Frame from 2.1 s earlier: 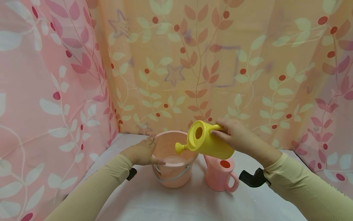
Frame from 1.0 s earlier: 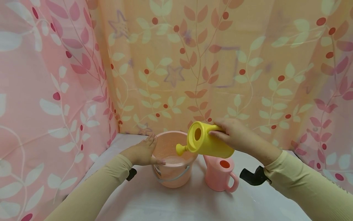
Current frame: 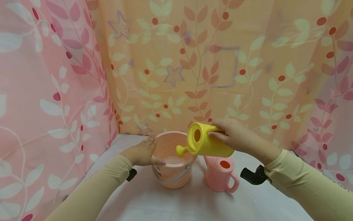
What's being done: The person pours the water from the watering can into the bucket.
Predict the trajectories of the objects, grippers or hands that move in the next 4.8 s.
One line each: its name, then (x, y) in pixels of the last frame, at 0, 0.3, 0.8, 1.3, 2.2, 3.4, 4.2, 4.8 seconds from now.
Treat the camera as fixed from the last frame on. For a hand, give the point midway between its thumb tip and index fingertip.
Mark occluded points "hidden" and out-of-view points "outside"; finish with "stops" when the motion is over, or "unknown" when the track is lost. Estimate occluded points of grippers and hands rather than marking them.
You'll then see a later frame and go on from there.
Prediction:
yellow watering can: (210, 141) (210, 140) (209, 142) (207, 141) (205, 138) (201, 140) (197, 140) (194, 137)
right hand: (211, 136) (210, 137) (208, 138) (207, 138) (208, 136) (202, 139) (200, 139) (197, 137)

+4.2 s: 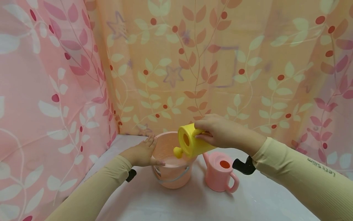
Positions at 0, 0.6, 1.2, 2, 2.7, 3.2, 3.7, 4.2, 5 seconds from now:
yellow watering can: (196, 140) (193, 138) (194, 137) (197, 137) (198, 137) (198, 137) (198, 137) (205, 136) (224, 140)
right hand: (199, 139) (196, 137) (197, 138) (201, 138) (202, 137) (203, 139) (203, 139) (210, 137) (229, 136)

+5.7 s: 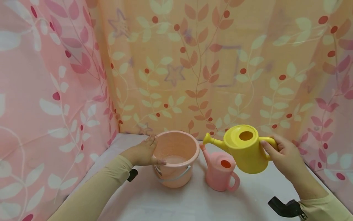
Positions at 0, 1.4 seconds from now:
yellow watering can: (246, 149) (270, 181)
right hand: (262, 144) (289, 182)

